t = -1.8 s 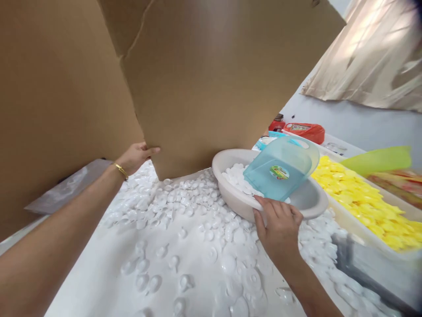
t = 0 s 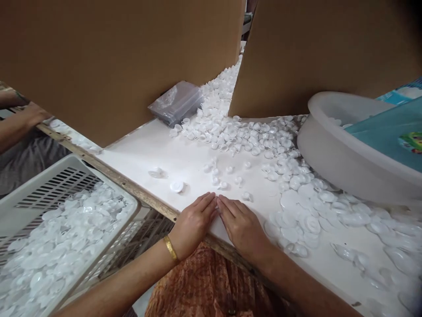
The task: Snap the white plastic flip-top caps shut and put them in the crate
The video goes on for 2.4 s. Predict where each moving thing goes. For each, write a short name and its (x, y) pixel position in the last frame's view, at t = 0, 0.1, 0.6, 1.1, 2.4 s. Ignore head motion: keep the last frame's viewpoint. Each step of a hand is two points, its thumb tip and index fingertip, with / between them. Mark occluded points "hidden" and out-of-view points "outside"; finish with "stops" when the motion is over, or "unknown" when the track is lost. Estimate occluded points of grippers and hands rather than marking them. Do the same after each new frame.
left hand: (216, 212)/(223, 200) (214, 213)/(221, 199) (207, 215)/(217, 195) (238, 182)/(245, 165) (206, 179)/(218, 179)
right hand: (225, 213)/(215, 201) (225, 217)/(216, 203) (223, 213)/(217, 204) (230, 215)/(232, 220) (216, 215)/(213, 194)

